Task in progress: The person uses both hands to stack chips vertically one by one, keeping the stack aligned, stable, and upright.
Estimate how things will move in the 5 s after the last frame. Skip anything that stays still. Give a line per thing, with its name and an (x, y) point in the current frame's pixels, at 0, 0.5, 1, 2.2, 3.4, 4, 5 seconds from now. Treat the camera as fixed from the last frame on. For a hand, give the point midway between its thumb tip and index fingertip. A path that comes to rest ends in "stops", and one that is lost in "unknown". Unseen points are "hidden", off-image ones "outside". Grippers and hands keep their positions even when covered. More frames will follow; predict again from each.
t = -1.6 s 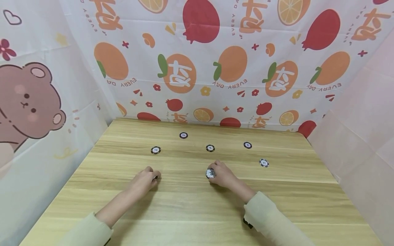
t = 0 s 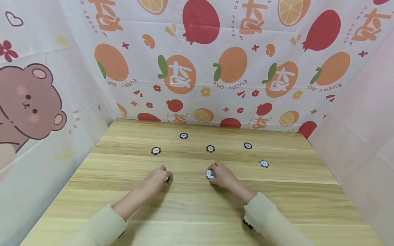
black poker chip: (167, 178) (178, 177) (188, 177) (202, 175) (212, 174) stops
left hand: (158, 183) (169, 181) (179, 181) (192, 176) (199, 175) (202, 176) (197, 177)

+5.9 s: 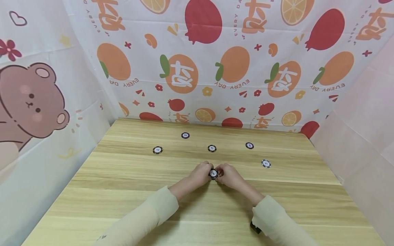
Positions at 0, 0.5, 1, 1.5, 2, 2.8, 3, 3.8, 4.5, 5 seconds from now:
blue and white poker chip: (266, 163) (266, 163) (266, 163) (266, 163) (264, 162) (265, 162) (264, 163) (259, 164) (255, 166) (249, 167)
right hand: (206, 176) (206, 177) (208, 175) (231, 162) (253, 160) (252, 163) (252, 163) (245, 166) (242, 169) (236, 170)

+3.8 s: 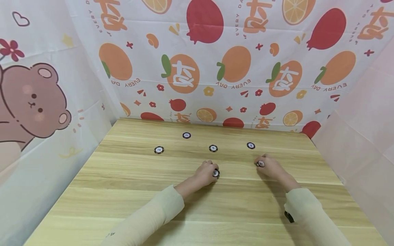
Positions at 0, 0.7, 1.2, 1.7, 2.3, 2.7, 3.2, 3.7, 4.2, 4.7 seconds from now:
blue and white poker chip: (260, 163) (256, 166) (250, 167) (244, 167) (235, 169) (228, 170) (225, 173) (220, 174) (217, 174) (216, 173)
right hand: (247, 165) (244, 169) (238, 170) (231, 171) (221, 172) (214, 173) (211, 176) (207, 176) stops

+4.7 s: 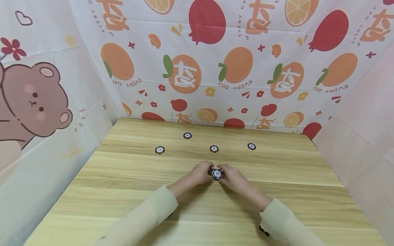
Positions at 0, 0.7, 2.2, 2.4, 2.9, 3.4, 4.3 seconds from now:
left hand: (204, 175) (201, 177) (202, 177) (202, 177) (201, 177) (202, 177) (198, 165)

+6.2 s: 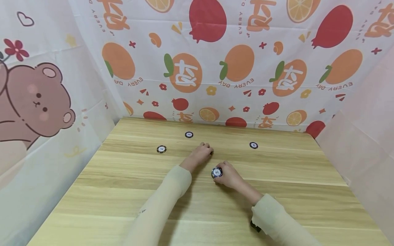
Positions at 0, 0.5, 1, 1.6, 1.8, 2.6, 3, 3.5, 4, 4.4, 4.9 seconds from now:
dark striped poker chip: (211, 152) (209, 154) (209, 156) (209, 156) (209, 156) (208, 156) (209, 158) (208, 161) (206, 163) (207, 164) (210, 166)
left hand: (201, 155) (199, 158) (199, 159) (200, 159) (200, 158) (199, 158) (199, 162) (199, 163) (196, 165) (197, 167) (200, 170)

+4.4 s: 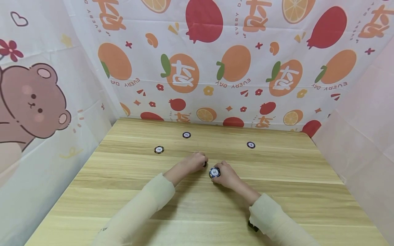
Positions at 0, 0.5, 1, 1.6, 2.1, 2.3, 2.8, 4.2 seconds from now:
dark striped poker chip: (204, 164) (208, 166) (211, 168) (216, 170) stops
left hand: (195, 167) (198, 170) (201, 173) (205, 174) (207, 174) (207, 175) (206, 176) (203, 176)

